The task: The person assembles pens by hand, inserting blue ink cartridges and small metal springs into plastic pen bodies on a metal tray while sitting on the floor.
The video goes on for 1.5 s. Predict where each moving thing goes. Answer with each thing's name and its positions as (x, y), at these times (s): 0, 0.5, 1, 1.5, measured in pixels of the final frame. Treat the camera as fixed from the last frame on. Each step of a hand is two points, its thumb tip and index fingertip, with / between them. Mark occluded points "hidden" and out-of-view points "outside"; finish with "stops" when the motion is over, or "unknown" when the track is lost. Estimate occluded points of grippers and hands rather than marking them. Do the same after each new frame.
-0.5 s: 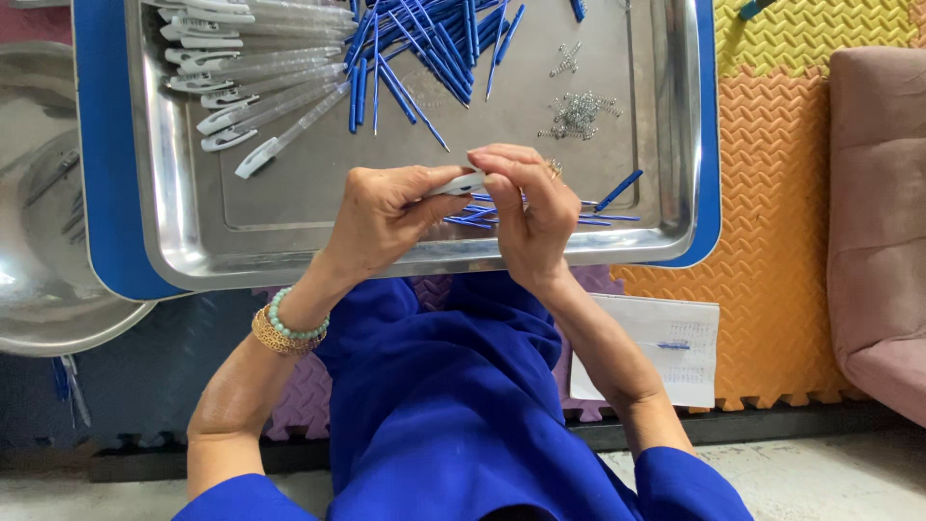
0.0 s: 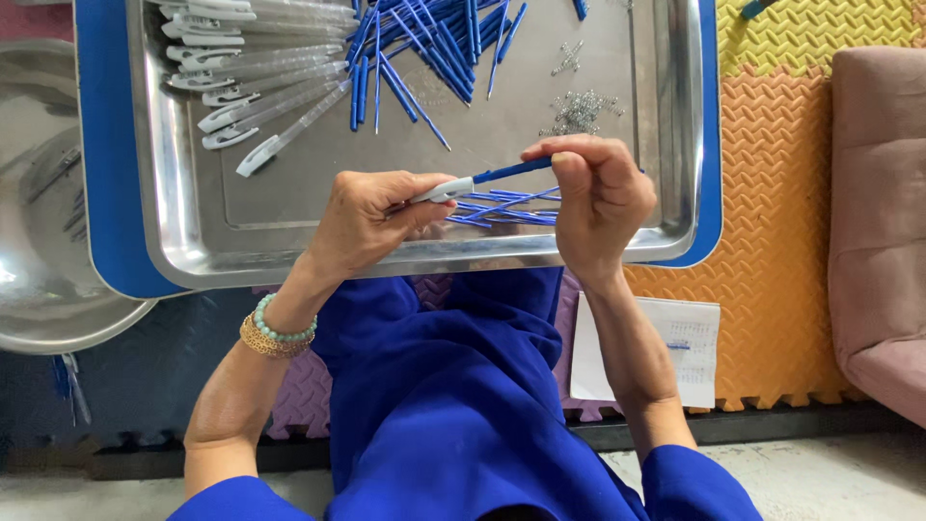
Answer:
clear pen body with white clip: (443, 191) (434, 192) (411, 198) (421, 200)
blue ink cartridge: (517, 168) (495, 174) (466, 176) (471, 181)
left hand: (450, 207)/(454, 181) (447, 213)/(452, 183) (426, 216)/(429, 189) (435, 216)/(439, 190)
right hand: (564, 152)/(544, 152) (527, 156)/(512, 156) (501, 158)/(480, 152) (497, 164)/(477, 163)

